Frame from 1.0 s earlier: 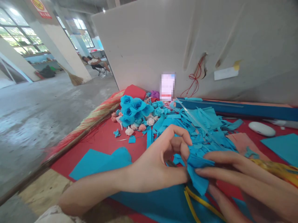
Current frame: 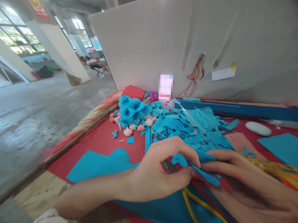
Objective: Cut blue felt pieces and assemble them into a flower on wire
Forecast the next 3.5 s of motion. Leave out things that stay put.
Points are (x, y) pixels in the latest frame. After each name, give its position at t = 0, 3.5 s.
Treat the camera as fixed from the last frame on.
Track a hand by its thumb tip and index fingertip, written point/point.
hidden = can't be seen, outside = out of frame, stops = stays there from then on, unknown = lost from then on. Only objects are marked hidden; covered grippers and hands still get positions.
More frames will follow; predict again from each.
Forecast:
folded stack of blue felt pieces: (205, 169) (190, 159)
right hand: (212, 176)/(203, 170) (207, 191)/(190, 170)

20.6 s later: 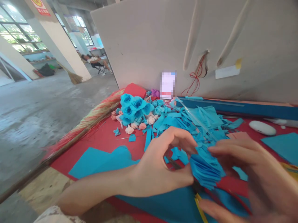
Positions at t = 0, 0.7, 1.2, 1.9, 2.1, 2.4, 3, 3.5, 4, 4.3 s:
folded stack of blue felt pieces: (205, 168) (207, 172) (205, 157) (213, 168) (215, 174) (212, 182) (211, 174) (214, 179) (230, 214) (232, 216)
left hand: (196, 173)/(195, 152) (200, 177)/(197, 143) (197, 169)/(201, 139) (215, 180)/(202, 199) (222, 188)/(204, 210) (220, 195)/(211, 220) (230, 187)/(217, 222) (228, 194)/outside unknown
right hand: (206, 180)/(207, 155) (205, 175)/(196, 153) (212, 163)/(212, 158) (208, 160)/(203, 160) (205, 164)/(199, 168) (211, 170)/(207, 179) (206, 173)/(194, 168) (222, 187)/(230, 193) (224, 190)/(221, 201) (219, 193)/(220, 199)

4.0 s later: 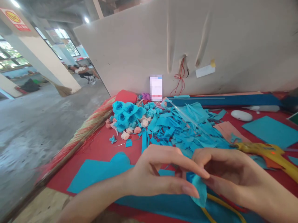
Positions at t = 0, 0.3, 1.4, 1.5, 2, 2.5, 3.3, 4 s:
folded stack of blue felt pieces: (199, 188) (199, 189) (194, 167) (194, 167) (192, 166) (190, 160) (181, 161) (184, 165)
left hand: (199, 201)/(213, 182) (200, 201)/(216, 187) (198, 174)/(177, 180) (195, 170)/(174, 180) (192, 168)/(179, 179) (187, 161)/(172, 176) (188, 156)/(168, 170) (195, 169)/(173, 178)
right hand: (197, 172)/(197, 181) (193, 175)/(194, 179) (198, 164)/(197, 162) (198, 163)/(197, 160) (193, 158)/(191, 158) (186, 170)/(196, 170) (179, 167)/(186, 171) (185, 176)/(197, 180)

